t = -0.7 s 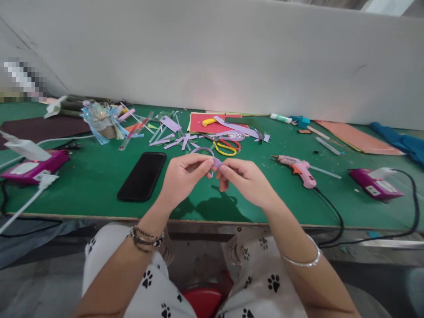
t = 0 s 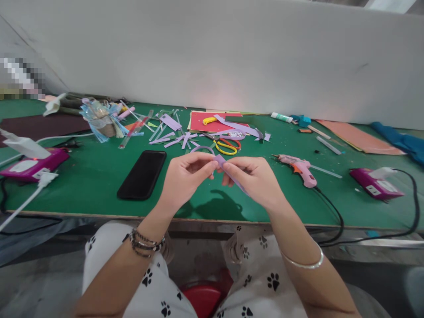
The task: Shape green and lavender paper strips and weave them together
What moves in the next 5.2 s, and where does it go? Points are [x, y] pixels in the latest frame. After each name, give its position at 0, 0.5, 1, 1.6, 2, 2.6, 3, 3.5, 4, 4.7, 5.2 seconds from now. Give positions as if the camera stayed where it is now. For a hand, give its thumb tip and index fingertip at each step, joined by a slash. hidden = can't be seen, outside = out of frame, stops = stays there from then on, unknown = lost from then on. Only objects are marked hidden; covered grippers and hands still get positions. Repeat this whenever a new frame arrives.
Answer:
left hand: [217, 163]/[219, 163] [216, 162]/[218, 165] [220, 165]/[220, 166] [219, 166]/[220, 166] [214, 166]/[219, 166] [215, 167]/[219, 171] [213, 166]/[216, 178] [216, 168]/[218, 176] [212, 169]/[216, 177] [212, 170]/[216, 173] [201, 160]/[202, 170]
right hand: [222, 165]/[220, 181] [221, 167]/[216, 179] [221, 165]/[220, 180] [221, 166]/[221, 181] [221, 167]/[220, 182] [220, 168]/[222, 184] [220, 168]/[222, 184] [220, 168]/[223, 184] [220, 170]/[222, 187] [219, 172]/[218, 185] [227, 174]/[228, 181]

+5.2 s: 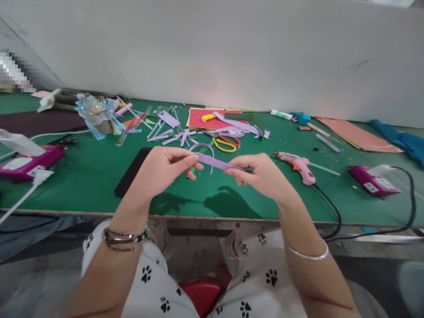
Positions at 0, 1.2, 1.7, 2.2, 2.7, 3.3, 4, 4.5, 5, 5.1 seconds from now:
folded lavender paper strip: [214, 163] [218, 140] [222, 133] [224, 130] [226, 126] [227, 174] [226, 191] [251, 192] [246, 194] [246, 195]
left hand: [199, 157]/[201, 167] [179, 140]/[182, 147] [183, 137]/[186, 143] [181, 136]/[186, 140] [181, 139]/[186, 145] [194, 144]/[201, 147] [231, 179]/[233, 188] [236, 185]/[234, 207] [242, 197]/[231, 212] [242, 197]/[239, 210]
right hand: [226, 171]/[227, 178] [249, 144]/[245, 154] [253, 140]/[253, 154] [253, 143]/[252, 154] [254, 138]/[250, 146] [231, 164]/[231, 173] [234, 157]/[241, 171] [245, 155]/[253, 166] [243, 157]/[249, 166] [243, 157]/[249, 167]

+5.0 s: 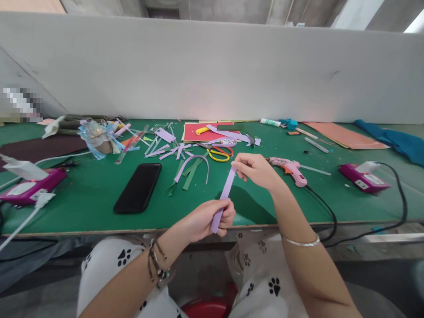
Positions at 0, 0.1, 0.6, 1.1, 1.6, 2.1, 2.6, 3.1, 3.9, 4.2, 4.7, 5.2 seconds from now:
folded lavender paper strip: [224, 198] [224, 199] [225, 191] [206, 192] [206, 188] stops
long lavender paper strip: [197, 156] [197, 156] [197, 156] [197, 156] [197, 156] [208, 147] [205, 163] [223, 160] [196, 175] [198, 170] [196, 174] [197, 175]
left hand: [234, 203]/[224, 218] [234, 204]/[231, 216] [234, 199]/[232, 215] [244, 219]/[245, 244] [233, 216]/[229, 233] [206, 185]/[208, 185] [191, 165]/[194, 163] [186, 167]/[184, 165] [195, 169]/[202, 170] [193, 171]/[197, 164] [196, 171]/[201, 170] [194, 170]/[197, 168]
right hand: [232, 166]/[238, 174] [232, 166]/[239, 174] [226, 170]/[235, 177] [222, 168]/[224, 173] [207, 162]/[200, 164] [218, 136]/[216, 142] [226, 163]/[227, 172] [250, 150]/[245, 163] [208, 175]/[214, 186] [212, 171]/[220, 182] [207, 181]/[214, 185] [207, 183]/[204, 192]

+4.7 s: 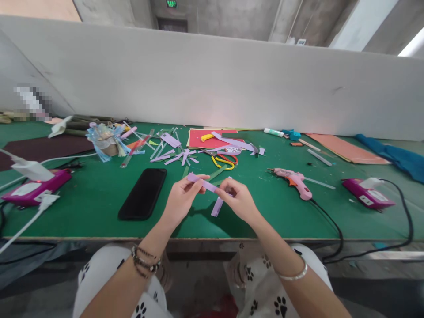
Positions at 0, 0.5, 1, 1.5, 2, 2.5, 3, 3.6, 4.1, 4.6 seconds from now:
long lavender paper strip: [204, 183] [205, 184] [209, 191] [207, 188] [204, 186] [195, 179] [192, 181] [198, 193] [198, 205] [208, 213]
scissors with yellow and red handles: [221, 158] [221, 158] [221, 158] [221, 158] [221, 158] [221, 158] [221, 158] [218, 158] [217, 150] [229, 130]
left hand: [205, 181]/[209, 179] [204, 179]/[206, 178] [202, 178]/[202, 178] [198, 173]/[199, 174] [190, 169]/[193, 171] [176, 163]/[180, 165] [173, 162]/[176, 166] [181, 166]/[185, 173] [188, 172]/[191, 179] [197, 176]/[201, 183]
right hand: [214, 191]/[221, 195] [214, 193]/[211, 201] [213, 193]/[210, 205] [211, 199]/[210, 206] [212, 203]/[207, 203] [211, 193]/[208, 200] [209, 193]/[202, 202] [227, 160]/[225, 161] [226, 155]/[226, 151] [224, 145]/[223, 146]

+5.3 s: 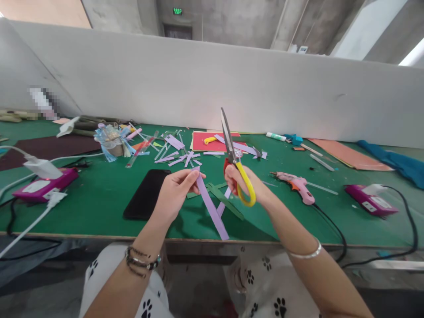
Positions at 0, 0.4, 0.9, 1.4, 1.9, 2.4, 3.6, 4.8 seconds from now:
long lavender paper strip: [213, 208] [211, 205] [211, 200] [205, 185] [205, 185] [205, 186] [210, 193] [214, 195]
scissors with yellow and red handles: [235, 160] [219, 193] [221, 192] [219, 196] [219, 197] [219, 197] [219, 163] [217, 159]
left hand: [202, 172]/[205, 179] [198, 168]/[199, 178] [191, 165]/[197, 172] [194, 167]/[193, 170] [196, 170]/[193, 175] [195, 169]/[193, 173] [203, 171]/[198, 176] [203, 172]/[199, 177]
right hand: [223, 166]/[231, 180] [208, 202]/[224, 204] [211, 198]/[225, 205] [209, 205]/[224, 209] [208, 206]/[222, 211] [209, 204]/[223, 210] [213, 158]/[211, 160] [220, 162]/[221, 159]

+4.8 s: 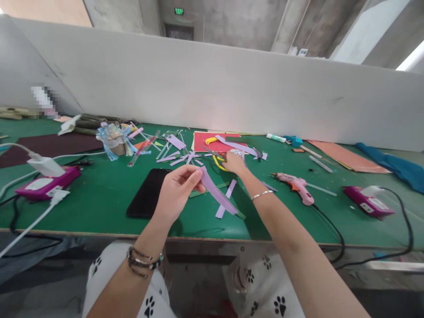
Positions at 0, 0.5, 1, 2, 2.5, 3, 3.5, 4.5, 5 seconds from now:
long lavender paper strip: [217, 194] [224, 210] [224, 213] [222, 211] [221, 209] [220, 206] [216, 194] [214, 200] [215, 201]
scissors with yellow and red handles: [219, 160] [228, 193] [229, 204] [227, 202] [228, 202] [229, 199] [226, 157] [223, 198] [225, 198]
left hand: [207, 172]/[203, 176] [206, 171]/[204, 181] [202, 169]/[201, 176] [199, 170]/[199, 177] [199, 169]/[199, 176] [198, 168]/[197, 176] [199, 166]/[195, 175] [191, 163]/[191, 171] [193, 163]/[193, 172]
right hand: [221, 162]/[222, 160] [228, 206]/[227, 210] [229, 219]/[227, 219] [220, 218]/[233, 216] [218, 215]/[233, 215] [220, 210]/[238, 215] [219, 160]/[225, 173] [215, 210]/[227, 207] [219, 213]/[224, 209]

